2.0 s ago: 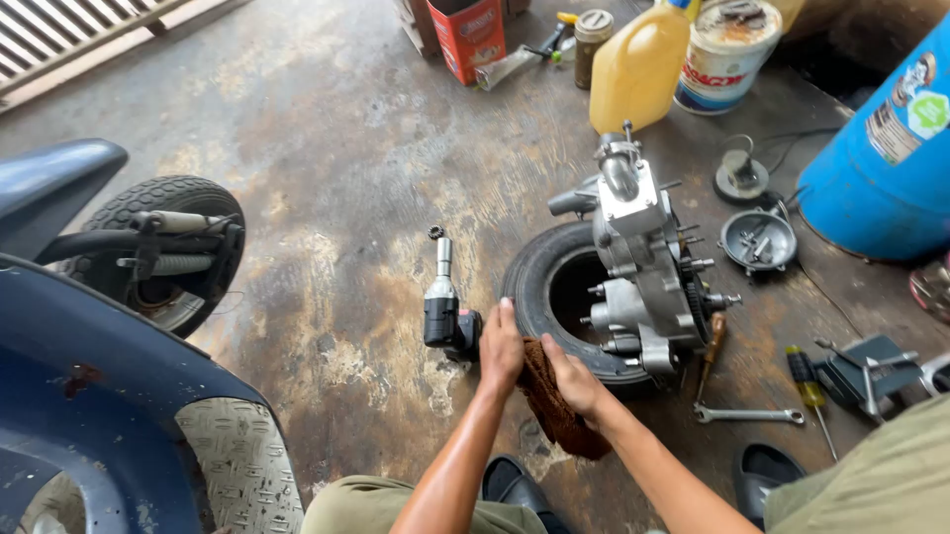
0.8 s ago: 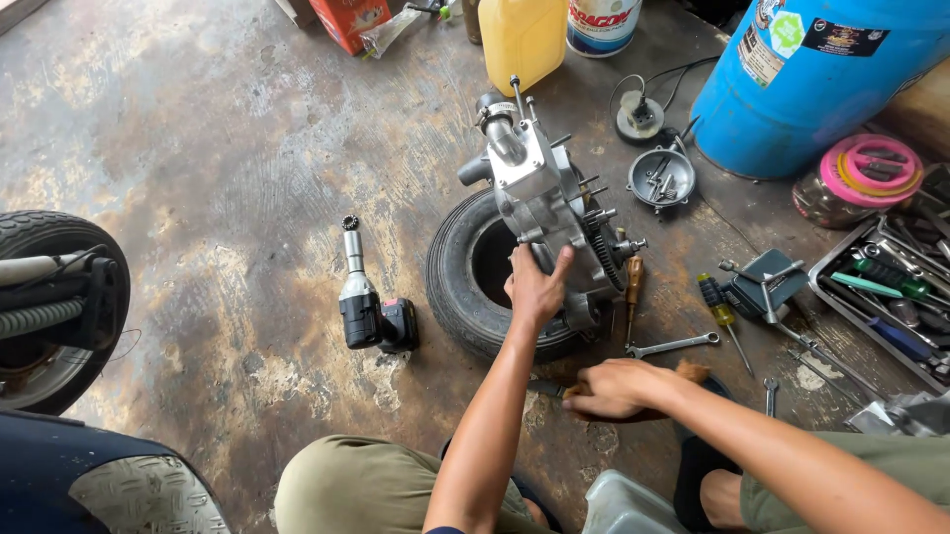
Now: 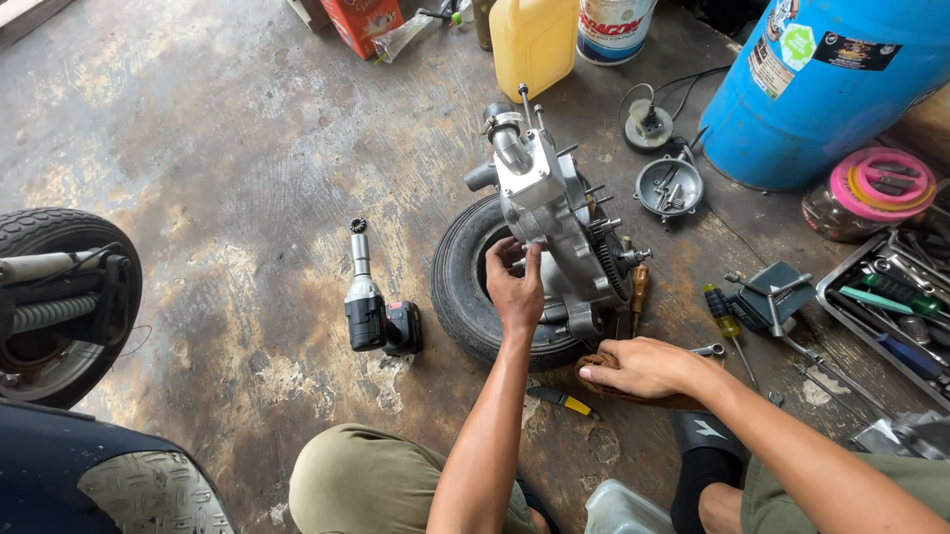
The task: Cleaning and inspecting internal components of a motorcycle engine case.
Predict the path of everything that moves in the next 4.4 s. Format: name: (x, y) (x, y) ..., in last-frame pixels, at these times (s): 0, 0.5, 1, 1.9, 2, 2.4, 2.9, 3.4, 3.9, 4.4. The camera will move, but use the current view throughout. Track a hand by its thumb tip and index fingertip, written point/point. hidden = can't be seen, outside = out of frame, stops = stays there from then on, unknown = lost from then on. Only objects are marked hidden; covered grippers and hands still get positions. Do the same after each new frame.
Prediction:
brown cloth rag: (631, 386) (632, 385) (636, 386) (624, 390) (623, 390) (622, 392) (591, 343) (505, 286) (426, 210) (456, 209)
left hand: (538, 244)/(513, 238) (516, 243)/(530, 256) (518, 244)/(533, 261) (520, 240)/(524, 255) (520, 241)/(524, 255) (522, 240)/(522, 255) (497, 245)/(524, 276) (479, 241)/(480, 240) (361, 187)/(379, 181) (406, 198)/(408, 206)
right hand: (587, 371)/(609, 369) (594, 369)/(619, 369) (593, 368)/(619, 368) (581, 372)/(605, 374) (580, 372)/(602, 374) (581, 372)/(602, 372) (583, 298)/(573, 300) (525, 308)/(536, 247) (519, 246)/(516, 235) (512, 201)/(497, 179)

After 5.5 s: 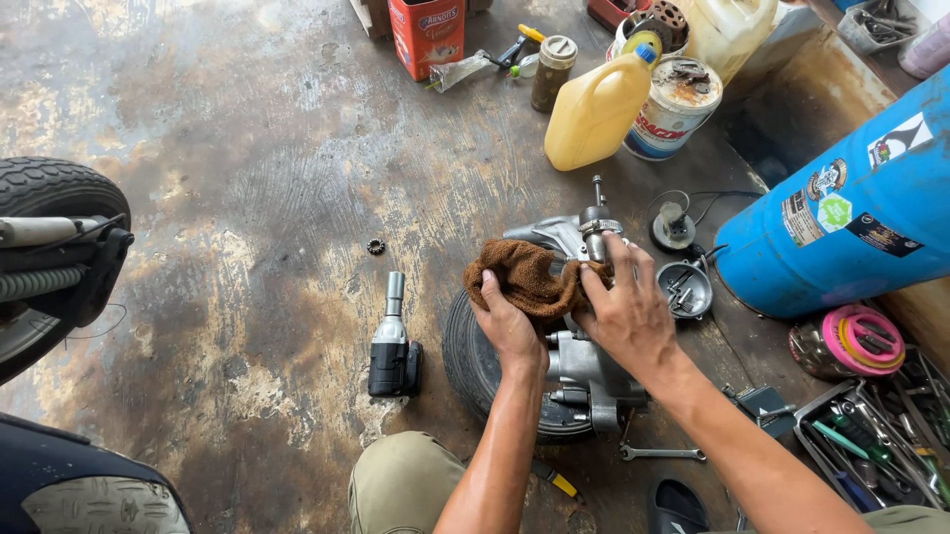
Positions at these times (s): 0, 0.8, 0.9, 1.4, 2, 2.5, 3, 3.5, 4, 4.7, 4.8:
brown cloth rag: (531, 280) (537, 279) (534, 278) (544, 269) (562, 278) (572, 276) (563, 280) (582, 282) (604, 265) (614, 248) (617, 248)
left hand: (490, 248)/(472, 271) (491, 251)/(473, 269) (492, 247)/(472, 278) (496, 248)/(488, 255) (510, 246)/(482, 282) (539, 255)/(518, 268) (539, 273)/(495, 253) (625, 311)/(571, 266) (616, 301)/(624, 253) (613, 280)/(618, 238) (611, 278)/(618, 238)
right hand: (584, 293)/(585, 269) (600, 298)/(594, 276) (608, 296)/(598, 276) (644, 273)/(631, 263) (639, 267)/(648, 234) (621, 250)/(610, 241) (637, 253)/(638, 240) (657, 252)/(653, 243) (628, 221)/(626, 211) (621, 219)/(618, 211) (619, 220)/(617, 213)

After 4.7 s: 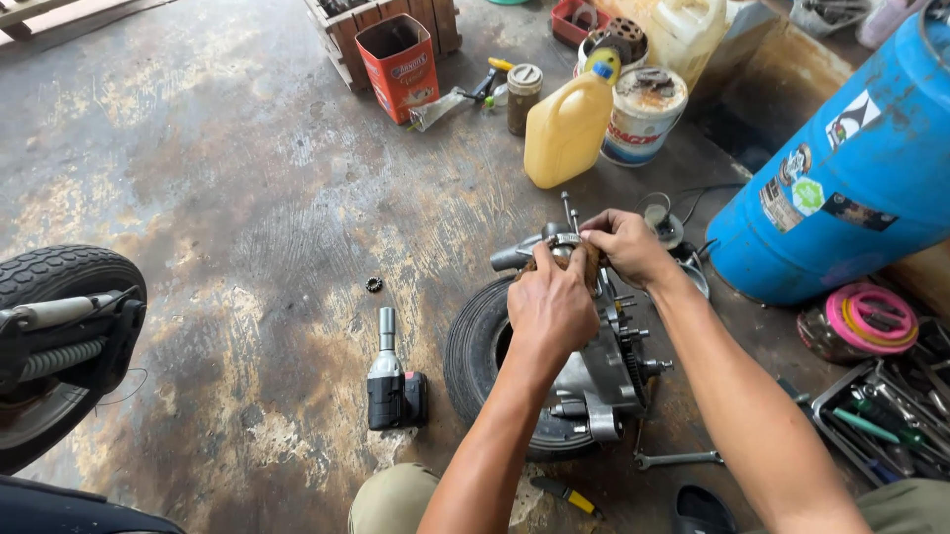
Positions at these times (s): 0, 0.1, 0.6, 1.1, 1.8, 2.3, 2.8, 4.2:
brown cloth rag: (579, 263) (581, 263) (579, 270) (565, 276) (570, 284) (512, 364) (508, 327) (506, 296)
left hand: (576, 295)/(577, 253) (572, 293)/(577, 254) (566, 296)/(573, 262) (582, 314)/(587, 261) (581, 318)/(573, 278) (487, 351)/(490, 320) (471, 308)/(458, 283) (492, 294)/(475, 268)
right hand: (585, 233)/(582, 226) (582, 234)/(579, 228) (589, 245)/(581, 241) (581, 239)/(573, 246) (599, 260)/(593, 255) (564, 364)/(559, 351) (575, 315)/(576, 307) (537, 290)/(533, 260)

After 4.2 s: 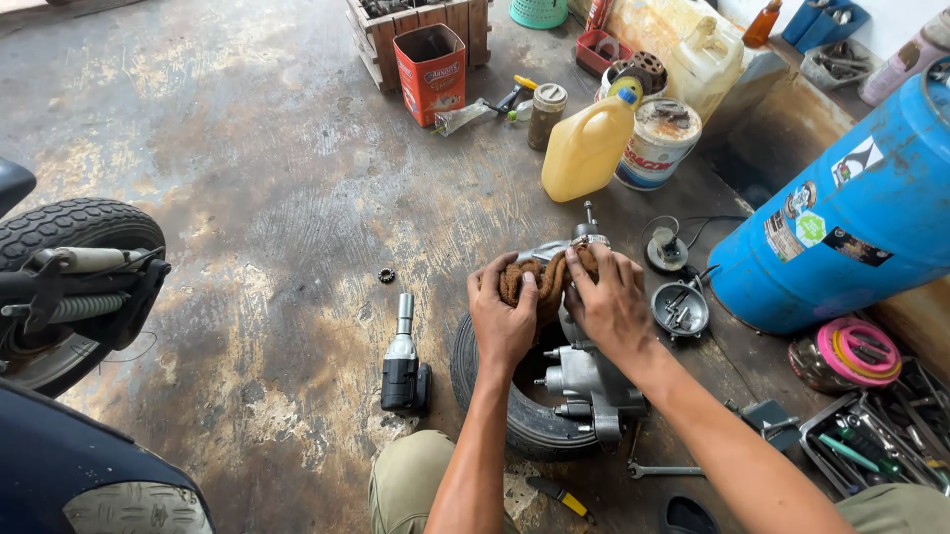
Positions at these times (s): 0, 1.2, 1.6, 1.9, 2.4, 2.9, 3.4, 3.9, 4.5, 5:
brown cloth rag: (540, 282) (554, 331) (537, 385) (529, 346) (499, 318) (492, 363) (490, 380) (493, 369) (522, 368) (522, 368)
left hand: (530, 277)/(515, 252) (537, 290)/(527, 273) (526, 325)/(512, 311) (494, 311)/(485, 306) (477, 303)/(475, 300) (435, 295)/(446, 291) (430, 297)/(452, 291) (429, 297)/(454, 291) (467, 300)/(490, 301) (510, 301)/(523, 309)
right hand: (568, 281)/(568, 251) (568, 351)/(568, 330) (517, 388)/(521, 357) (531, 354)/(529, 344) (500, 344)/(492, 296) (472, 415)/(486, 356) (491, 380)/(500, 362) (492, 383)/(494, 354) (524, 437)/(520, 427) (665, 415)/(654, 397)

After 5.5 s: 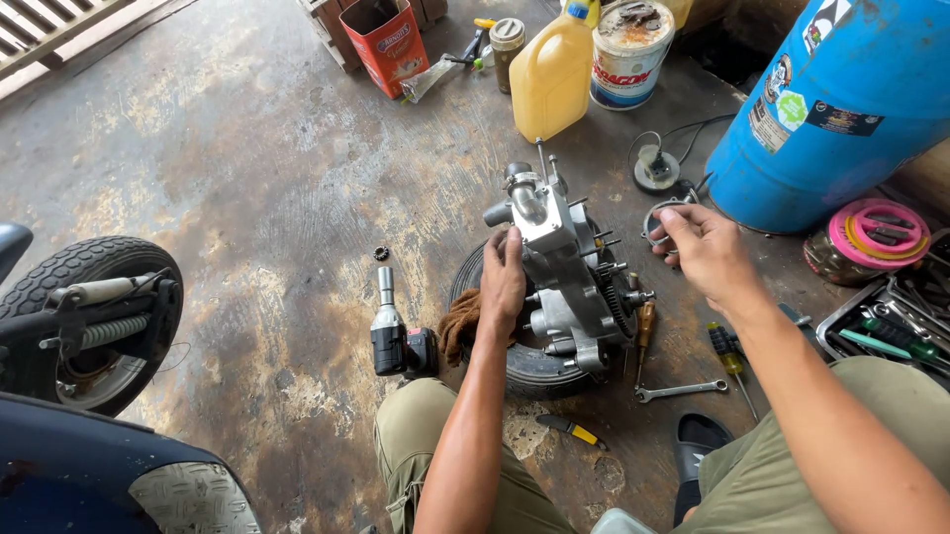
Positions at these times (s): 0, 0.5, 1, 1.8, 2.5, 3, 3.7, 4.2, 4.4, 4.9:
silver motorcycle engine case: (560, 264) (558, 261) (561, 268) (557, 265) (556, 263) (586, 253) (584, 263) (586, 265) (590, 259) (586, 252)
left hand: (516, 226)/(500, 236) (577, 246)/(510, 246) (580, 247)/(506, 248) (599, 277)/(512, 275) (592, 291)/(511, 276) (569, 306)/(533, 221) (561, 312)/(536, 239) (562, 310)/(534, 238) (561, 306)/(532, 238) (559, 306)/(526, 242)
right hand: (666, 213)/(657, 213) (625, 218)/(623, 221) (590, 235)/(596, 219) (567, 225)/(581, 222) (566, 227)/(579, 231) (617, 252)/(624, 247) (608, 269)/(628, 268) (613, 273)/(622, 279) (610, 271)/(625, 278) (611, 264)/(622, 277)

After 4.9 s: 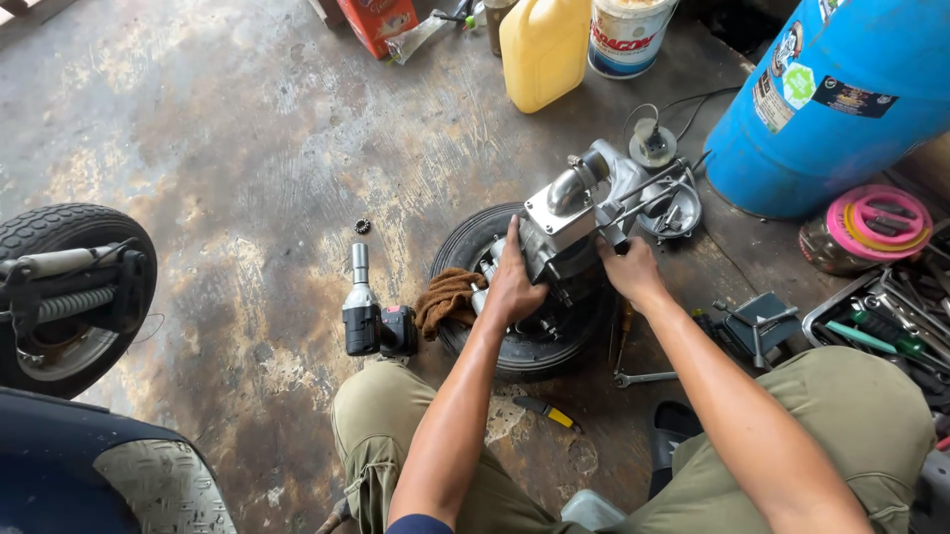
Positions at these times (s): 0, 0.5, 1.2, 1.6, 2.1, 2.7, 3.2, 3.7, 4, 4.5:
left hand: (544, 283)/(514, 214) (534, 294)/(508, 237) (540, 296)/(508, 235) (535, 300)/(509, 240) (532, 306)/(507, 246) (531, 308)/(506, 253) (525, 313)/(509, 260) (522, 315)/(508, 257) (528, 319)/(514, 259) (519, 321)/(513, 260)
right hand: (603, 241)/(613, 255) (600, 240)/(620, 237) (615, 245)/(628, 229) (611, 245)/(623, 234) (614, 235)/(620, 241) (616, 239)/(613, 254) (561, 298)/(580, 294) (562, 304)/(571, 310) (542, 329)/(562, 324) (548, 323)/(565, 327)

